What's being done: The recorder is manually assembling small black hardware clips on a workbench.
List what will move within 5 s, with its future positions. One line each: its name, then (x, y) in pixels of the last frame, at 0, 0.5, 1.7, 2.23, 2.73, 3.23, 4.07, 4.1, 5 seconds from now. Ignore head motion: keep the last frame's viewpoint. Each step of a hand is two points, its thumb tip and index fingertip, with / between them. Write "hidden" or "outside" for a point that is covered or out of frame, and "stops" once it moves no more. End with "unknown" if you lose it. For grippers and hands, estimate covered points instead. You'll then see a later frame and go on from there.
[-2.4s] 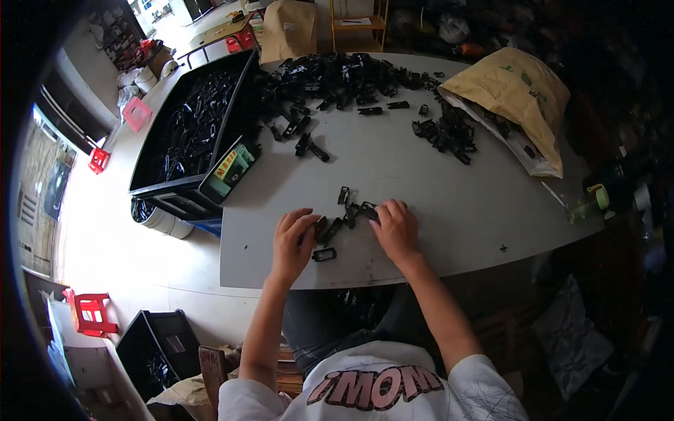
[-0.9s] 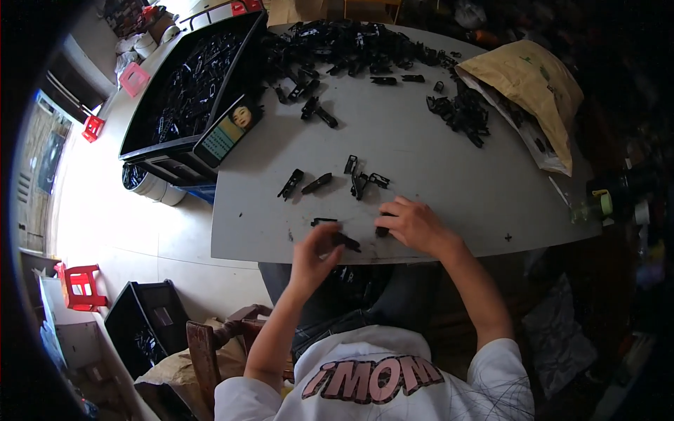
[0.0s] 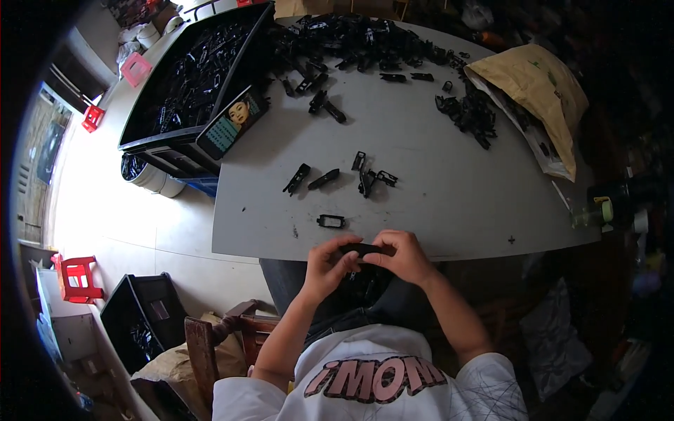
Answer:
black clip lever: (355, 249) (312, 240) hidden hidden hidden hidden hidden hidden hidden
black clip frame: (331, 221) (335, 221) (399, 213) (396, 213) (366, 231) (363, 234) hidden hidden hidden
black clip frame: (386, 178) (403, 188) (429, 206) (404, 218) (373, 236) hidden hidden hidden hidden
black clip lever: (297, 179) (297, 179) (319, 212) (346, 232) (341, 233) (342, 234) (320, 235) (320, 234) hidden
black clip lever: (323, 179) (323, 179) (323, 179) (323, 179) (323, 179) (323, 179) (323, 179) (323, 179) (312, 205)
black clip frame: hidden hidden hidden hidden hidden hidden (391, 181) (396, 182) (419, 192)
left hand: (357, 254)/(359, 240) (318, 234)/(322, 227) (321, 219)/(312, 195) (346, 238)/(343, 219) (349, 240)/(348, 222) (351, 238)/(349, 219) (337, 229)/(336, 228) (336, 229)/(336, 228) (319, 210)/(320, 190)
right hand: (367, 254)/(378, 248) (399, 191)/(400, 181) (429, 206)/(438, 197) (399, 220)/(401, 206) (365, 238)/(364, 222) (360, 244)/(364, 229) (395, 184)/(391, 178) (400, 184)/(396, 178) (349, 191)/(347, 190)

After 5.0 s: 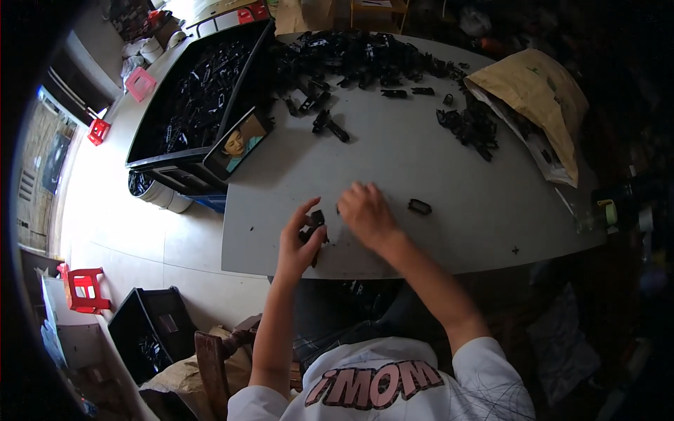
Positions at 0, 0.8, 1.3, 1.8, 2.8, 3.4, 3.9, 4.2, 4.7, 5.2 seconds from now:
black clip lever: (315, 224) (355, 251) (359, 252) (347, 254) hidden hidden hidden hidden hidden hidden
black clip frame: (359, 180) (359, 180) (386, 234) (369, 259) hidden hidden hidden hidden hidden hidden
black clip frame: (420, 206) (410, 216) (392, 237) (374, 261) hidden hidden hidden hidden hidden hidden
black clip frame: (373, 199) (373, 199) (373, 199) (373, 199) (399, 183) (412, 160) stops
bunch of black clip parts: hidden hidden hidden hidden (424, 58) (424, 58) (412, 65) (399, 100) (378, 179) (359, 194)
left hand: (322, 229)/(322, 209) (349, 251)/(352, 234) (355, 254)/(356, 238) (358, 255)/(356, 240) (335, 194)/(335, 169) (337, 121)/(324, 91) (343, 125)/(333, 95) (360, 143)/(356, 106) (362, 211)/(354, 169) (364, 259)/(374, 235)
right hand: (351, 208)/(349, 207) (417, 220)/(414, 203) (389, 243)/(395, 231) (368, 265)/(372, 249) (395, 201)/(393, 189) (418, 104)/(425, 87) (390, 69)/(401, 63) (377, 97)/(388, 89) (359, 167)/(376, 149) (433, 185)/(430, 175)

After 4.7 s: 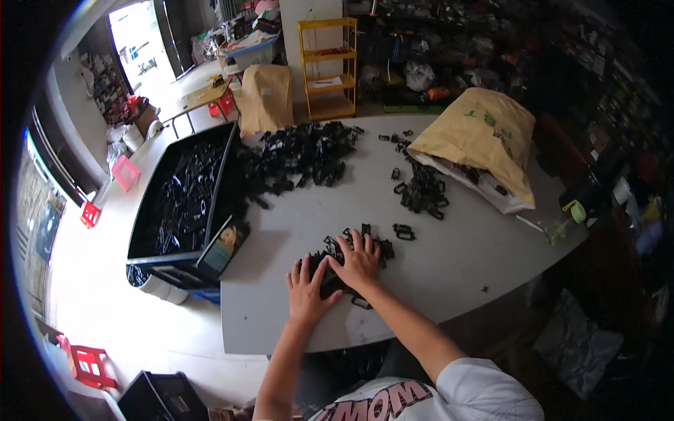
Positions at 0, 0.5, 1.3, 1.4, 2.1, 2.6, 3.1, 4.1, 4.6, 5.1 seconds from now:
black clip frame: (361, 302) (361, 302) (361, 302) (356, 316) (412, 308) (389, 303) (362, 328) hidden hidden hidden
bunch of black clip parts: (345, 263) (331, 279) stops
black clip lever: hidden (356, 310) (356, 310) (350, 307) (351, 308) (351, 309) (346, 327) (335, 339) hidden hidden
black clip lever: hidden (296, 310) (296, 310) (296, 310) (296, 310) (296, 310) (296, 310) (296, 310) (296, 311) (282, 315)
black clip frame: hidden hidden hidden hidden hidden hidden (372, 285) (372, 285) (375, 307) (358, 321)
left hand: (338, 292)/(324, 258) (347, 331)/(350, 310) (340, 323)/(345, 313) (335, 321)/(340, 310) (349, 307)/(352, 291) (353, 314)/(351, 301) (348, 333)/(347, 319) (338, 334)/(338, 330) (302, 319)/(297, 309) (281, 326)/(277, 313)
right hand: (329, 255)/(342, 236) (396, 256)/(392, 248) (385, 306)/(386, 299) (370, 314)/(371, 306) (412, 307)/(417, 295) (394, 307)/(395, 293) (367, 329)/(363, 316) (364, 318)/(367, 309) (378, 307)/(382, 296) (408, 227)/(409, 218)

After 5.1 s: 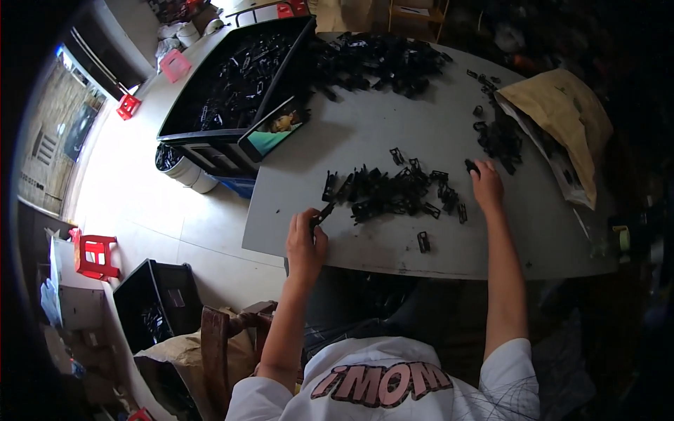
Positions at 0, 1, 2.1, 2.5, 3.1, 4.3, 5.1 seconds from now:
black clip lever: (321, 215) (380, 253) (375, 252) (377, 253) (379, 264) hidden hidden
black clip frame: (423, 242) (423, 242) (391, 256) (392, 258) (396, 266) hidden hidden
black clip frame: hidden hidden (453, 223) (453, 223) (453, 223) (429, 242) (416, 245)
black clip lever: hidden hidden hidden hidden hidden (374, 213) (376, 248)
left hand: (315, 228)/(315, 212) (371, 248)/(377, 247) (376, 247)/(378, 242) (382, 256)/(384, 244) (382, 268)/(385, 251) (367, 223)/(368, 211) (375, 251)/(373, 237)
right hand: (476, 167)/(479, 159) (439, 250)/(451, 237) (392, 263)/(393, 246) (394, 265)/(394, 248) (391, 277)/(397, 270) (430, 241)/(431, 232) (477, 178)/(482, 164)

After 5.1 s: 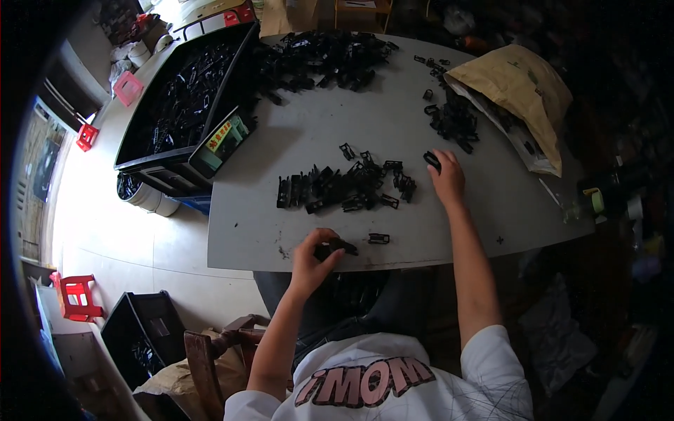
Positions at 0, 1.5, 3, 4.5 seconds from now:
black clip frame: (432, 161) (362, 255) hidden hidden
black clip frame: (379, 239) (359, 252) hidden hidden
bunch of black clip frames: (455, 121) (455, 121) (455, 121) (391, 165)
black clip lever: hidden hidden (325, 208) (348, 233)
left hand: (339, 251)/(334, 237) (342, 258)/(343, 240) (317, 223)/(318, 206) (341, 229)/(347, 225)
right hand: (434, 162)/(437, 148) (361, 259)/(358, 243) (388, 236)/(386, 229) (395, 162)/(401, 144)

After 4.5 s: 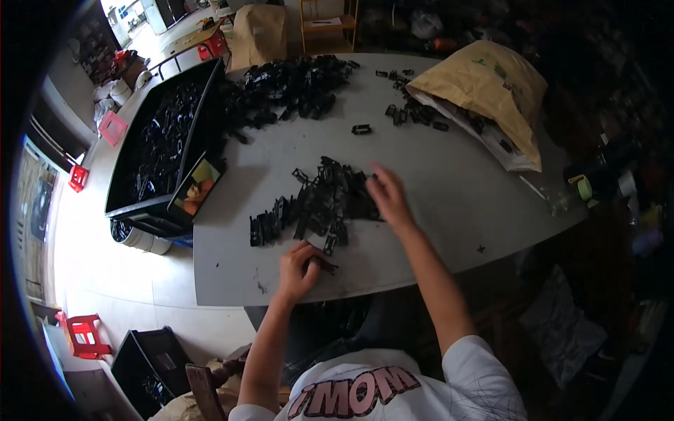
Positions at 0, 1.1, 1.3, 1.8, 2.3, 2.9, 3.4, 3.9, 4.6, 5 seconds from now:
black clip lever: (322, 264) (347, 276) (332, 280) (324, 274) (333, 276) (334, 277) (329, 278) (328, 277) (321, 279) hidden
black clip frame: hidden (364, 258) (367, 264) (395, 243) (382, 261) (372, 264) (349, 283) (348, 279) hidden hidden
black clip frame: hidden (389, 246) (389, 246) (389, 246) (389, 246) (368, 263) (343, 281) (342, 278) hidden hidden
left hand: (315, 261)/(321, 257) (348, 272)/(346, 261) (341, 272)/(337, 265) (323, 278)/(322, 266) (329, 281)/(325, 270) (329, 281)/(326, 270) (330, 281)/(330, 269) (326, 275)/(325, 266) (318, 274)/(317, 266) (302, 254)/(303, 248)
right hand: (362, 189)/(367, 170) (357, 266)/(362, 253) (362, 266)/(370, 253) (393, 244)/(397, 232) (375, 263)/(386, 252) (367, 267)/(377, 258) (344, 286)/(344, 271) (344, 285)/(344, 270) (348, 268)/(348, 260) (358, 247)/(358, 236)

